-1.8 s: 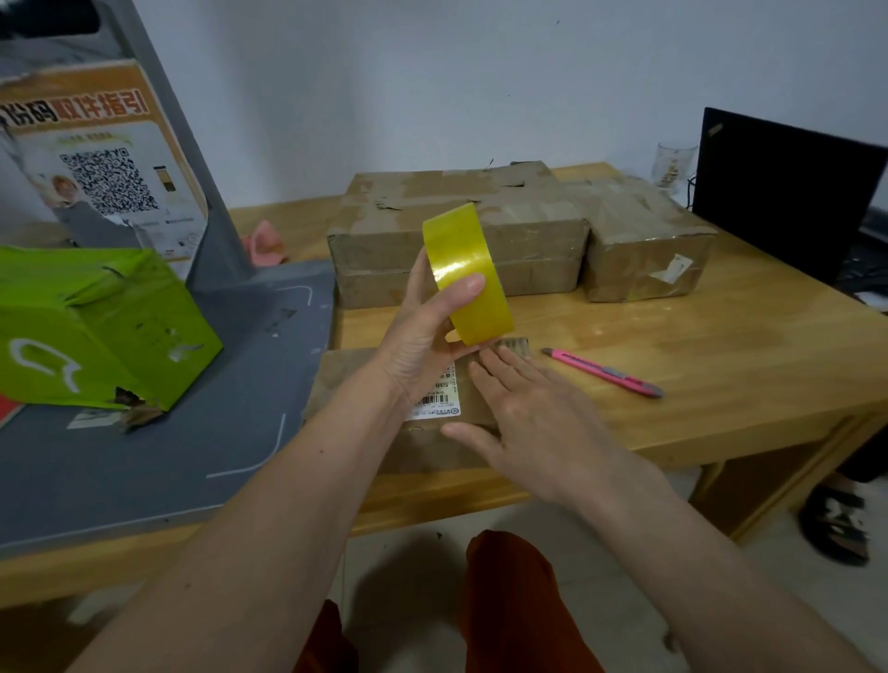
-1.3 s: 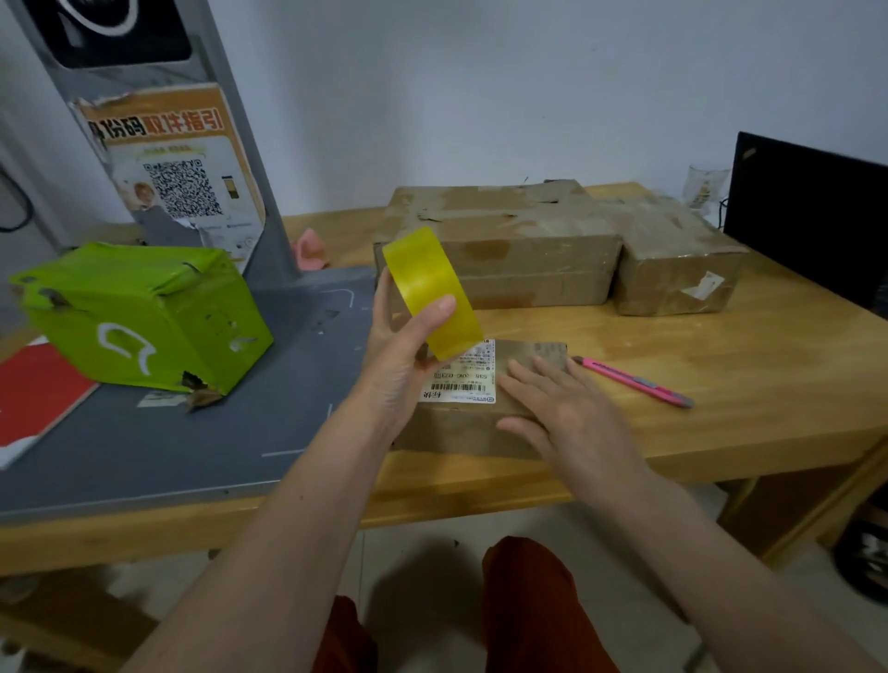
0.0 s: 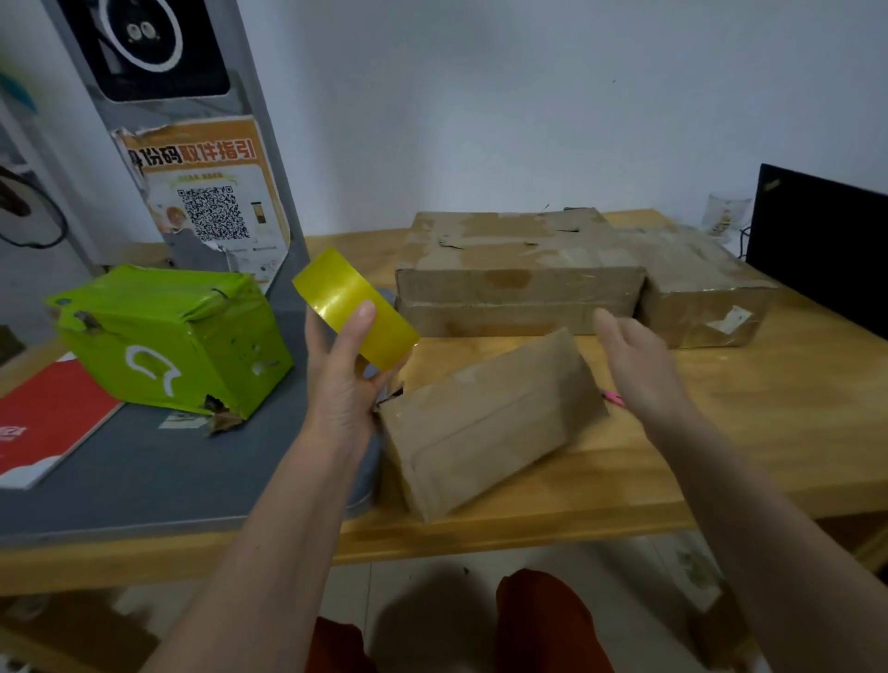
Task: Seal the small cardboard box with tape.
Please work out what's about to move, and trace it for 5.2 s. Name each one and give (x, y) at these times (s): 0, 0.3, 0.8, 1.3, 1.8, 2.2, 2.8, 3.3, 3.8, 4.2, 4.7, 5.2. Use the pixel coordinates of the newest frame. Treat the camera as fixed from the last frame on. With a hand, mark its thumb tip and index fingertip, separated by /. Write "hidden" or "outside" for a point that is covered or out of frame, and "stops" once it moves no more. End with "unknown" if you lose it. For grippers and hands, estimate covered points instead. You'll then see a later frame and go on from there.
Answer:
yellow tape roll: (355, 311) (342, 318) (378, 340) (341, 330) (352, 322) (392, 296) (550, 318) (539, 318) (564, 375) (536, 376) (577, 405) (570, 424)
small cardboard box with shipping label: (493, 423) (471, 425) (498, 433) (466, 412) (433, 421) stops
left hand: (376, 307)/(341, 278) (363, 306)/(331, 292) (388, 334)/(366, 322) (354, 313)/(341, 305) (351, 314)/(352, 289) (368, 299)/(412, 274) (469, 394)/(482, 379) (441, 378)/(446, 378) (412, 393)/(422, 404) (413, 366)/(411, 383) (412, 372)/(407, 386) (421, 387)/(413, 399)
right hand: (590, 311)/(596, 315) (495, 394)/(528, 328) (496, 521)/(463, 386) (478, 468)/(424, 361) (516, 439)/(498, 397) (479, 361)/(511, 279) (547, 302)/(554, 271) (548, 301)/(576, 268) (582, 370)/(606, 334) (555, 370)/(571, 329) (598, 404)/(609, 352) (591, 420)/(598, 377)

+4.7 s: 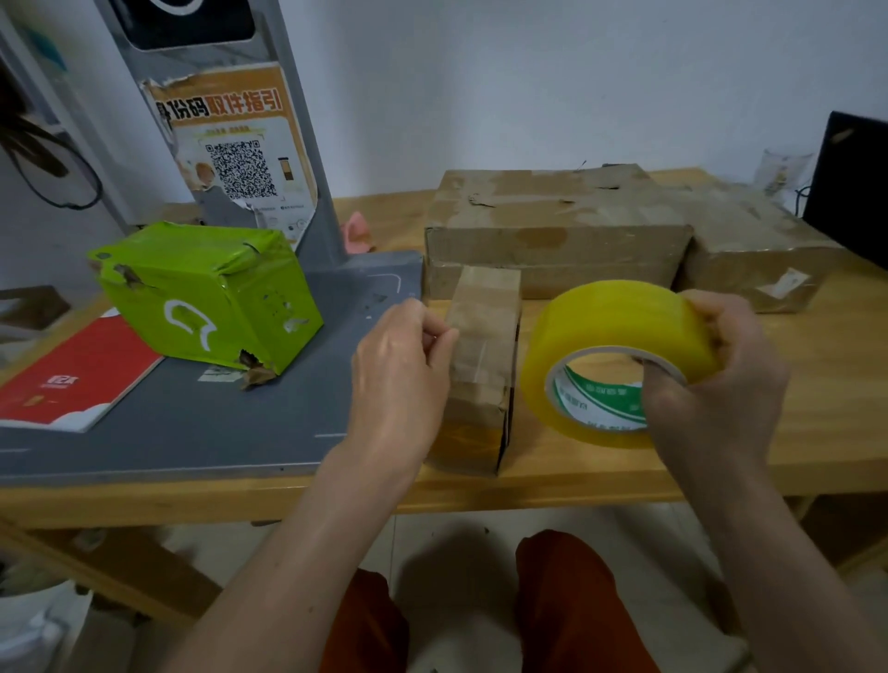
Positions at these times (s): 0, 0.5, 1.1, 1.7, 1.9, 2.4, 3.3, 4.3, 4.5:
yellow tape roll: (619, 364) (610, 384) (596, 388) (592, 394) (587, 393) (577, 329) (462, 320) (566, 341) (562, 351)
small cardboard box with shipping label: (477, 370) (477, 370) (485, 367) (476, 366) (474, 366) (489, 345) (493, 386) (522, 395) (521, 396)
left hand: (445, 327)/(441, 341) (454, 343)/(446, 355) (504, 399)/(471, 343) (515, 425)/(500, 373) (515, 446)/(473, 355) (536, 397)/(453, 326) (473, 391)/(448, 362) (470, 378)/(456, 338) (469, 374)/(464, 343)
right hand: (641, 362)/(658, 307) (631, 380)/(643, 334) (614, 386)/(624, 334) (611, 384)/(624, 344) (604, 385)/(614, 351) (585, 311)/(608, 261) (465, 347)/(497, 338) (575, 355)/(604, 316) (557, 373)/(601, 345)

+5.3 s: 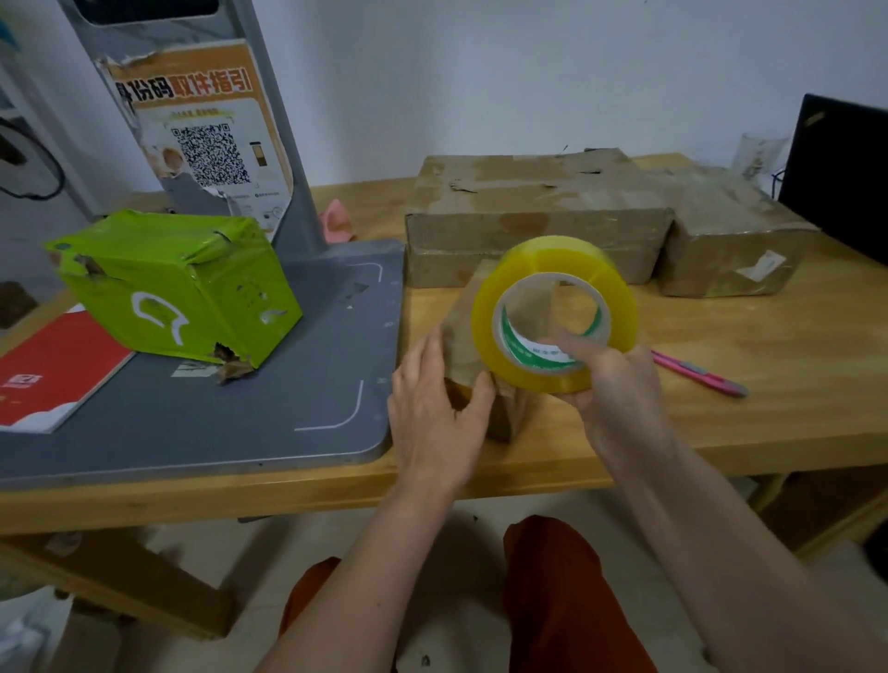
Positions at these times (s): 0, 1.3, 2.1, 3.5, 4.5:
yellow tape roll: (554, 315) (598, 364) (521, 250) (517, 279) (580, 281)
small cardboard box with shipping label: (493, 354) (505, 345) (523, 348) (498, 365) (495, 344)
left hand: (485, 367)/(435, 316) (534, 418)/(503, 322) (541, 340)/(493, 319) (531, 347)/(512, 297) (546, 373)/(521, 296)
right hand: (548, 333)/(556, 313) (586, 399)/(602, 357) (534, 277)/(552, 256) (515, 302)/(521, 293) (566, 305)/(561, 283)

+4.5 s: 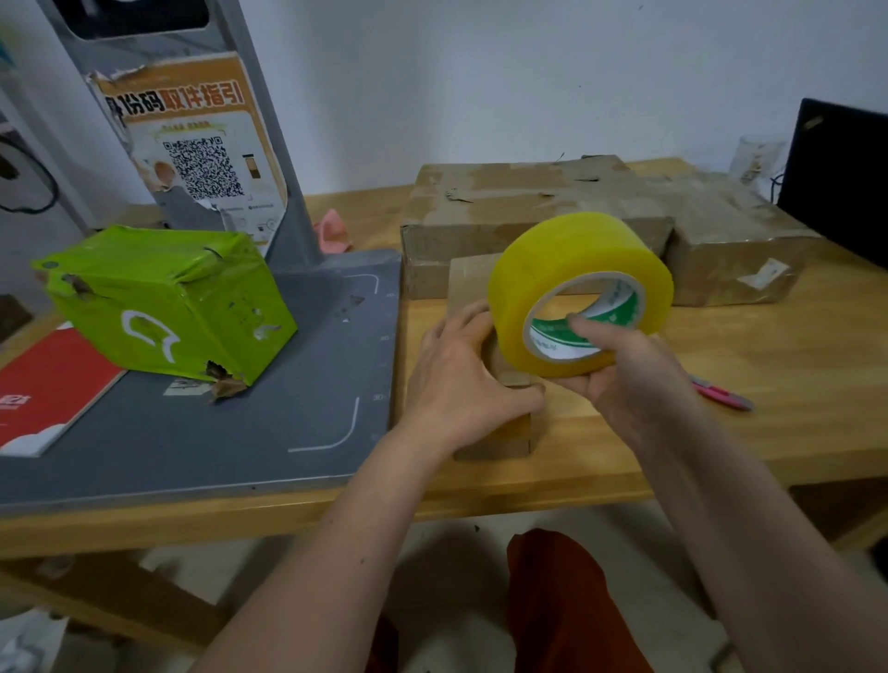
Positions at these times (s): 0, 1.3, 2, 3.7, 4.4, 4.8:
yellow tape roll: (579, 296) (455, 330) (540, 317) (606, 279) (604, 297) (585, 281)
small cardboard box with shipping label: (493, 361) (472, 377) (485, 374) (504, 351) (476, 391) (473, 390)
left hand: (545, 392)/(519, 311) (489, 399)/(450, 347) (517, 393)/(472, 338) (506, 377)/(447, 346) (577, 407)/(538, 322) (571, 401)/(539, 329)
right hand: (565, 320)/(559, 298) (463, 328)/(486, 324) (525, 339)/(533, 335) (569, 306)/(567, 295) (546, 297)/(565, 298) unknown

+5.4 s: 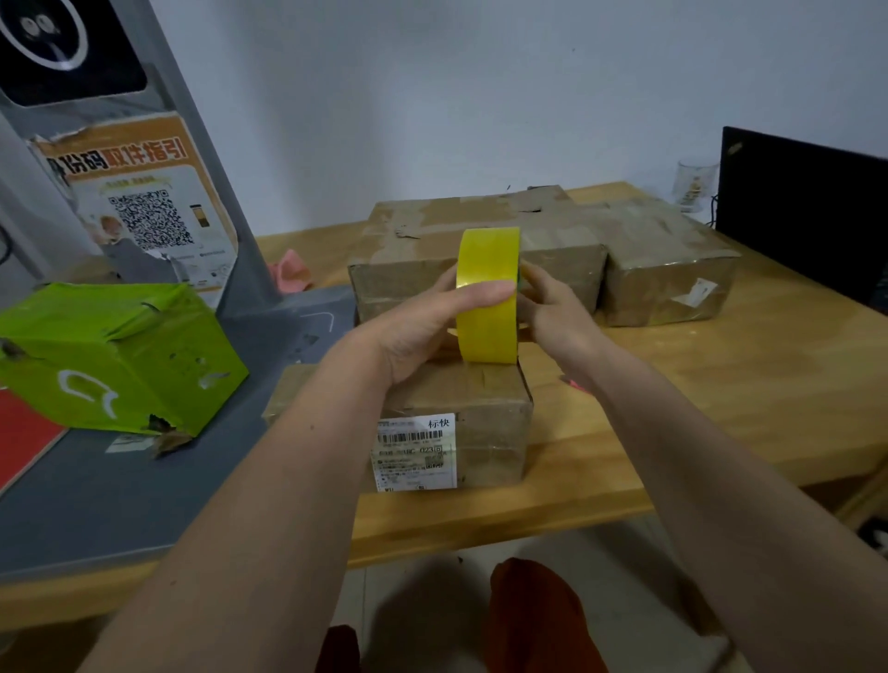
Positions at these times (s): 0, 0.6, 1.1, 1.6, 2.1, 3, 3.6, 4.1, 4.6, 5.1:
yellow tape roll: (488, 296) (492, 287) (496, 287) (498, 284) (463, 261) (459, 263) (376, 245) (284, 254) (340, 321) (483, 334)
small cardboard box with shipping label: (409, 423) (409, 423) (409, 423) (409, 423) (409, 423) (409, 423) (405, 421) (403, 402) (421, 421) (421, 421)
pink utility knife: (572, 382) (583, 387) (506, 393) (512, 385) (549, 388) hidden hidden (580, 423) stops
left hand: (530, 296)/(508, 275) (534, 300)/(479, 246) (535, 296)/(473, 227) (532, 306)/(471, 233) (491, 271)/(439, 230) (494, 273)/(427, 227) (417, 258)/(335, 204) (320, 256)/(257, 220) (350, 339)/(370, 299) (425, 441)/(441, 413)
right hand: (502, 288)/(502, 258) (580, 386)/(572, 367) (539, 380)/(525, 365) (561, 393)/(549, 391) (573, 396)/(551, 371) (470, 392)/(471, 350) (428, 449)/(442, 332) (477, 455)/(470, 368) (456, 364)/(471, 320) (481, 328)/(471, 299)

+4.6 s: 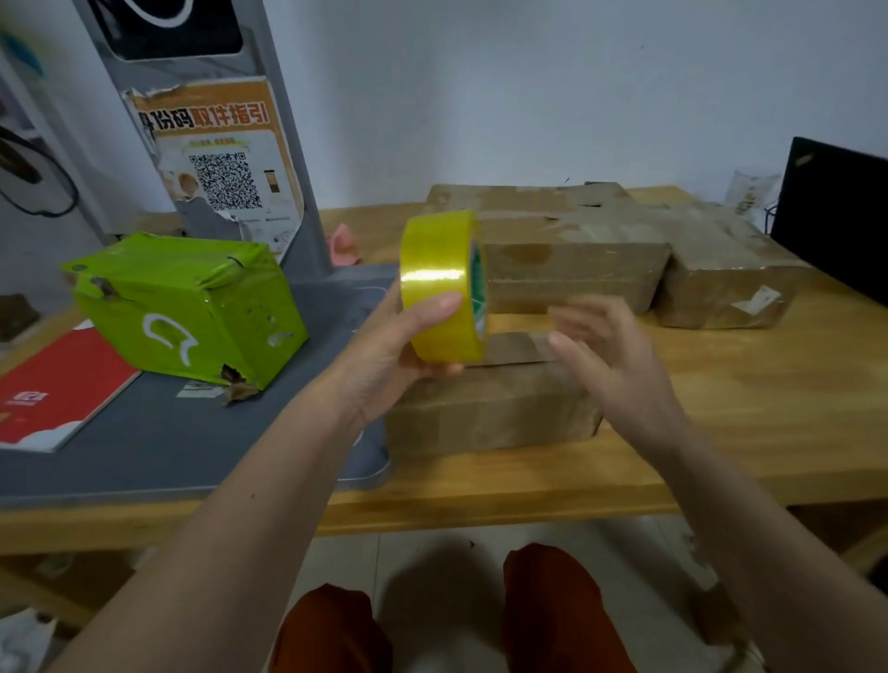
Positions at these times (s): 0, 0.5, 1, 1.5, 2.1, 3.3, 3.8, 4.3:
yellow tape roll: (444, 287) (566, 315) (552, 297) (485, 310) (500, 311) (547, 311) (583, 316) (584, 314)
small cardboard box with shipping label: (493, 395) (493, 395) (493, 395) (493, 395) (493, 395) (505, 398) (521, 406) (521, 407)
left hand: (472, 300)/(461, 271) (513, 409)/(521, 387) (401, 361)/(402, 368) (369, 351)/(361, 387) (378, 364)/(348, 322) (513, 435)/(480, 328) (525, 439)/(479, 312) (526, 440)/(480, 312)
right hand: (543, 340)/(555, 301) (562, 310)/(560, 280) (561, 291)/(571, 257) (522, 299)/(511, 246) (514, 307)/(543, 265) (546, 325)/(559, 305) (591, 303)/(605, 293) (590, 310)/(592, 302)

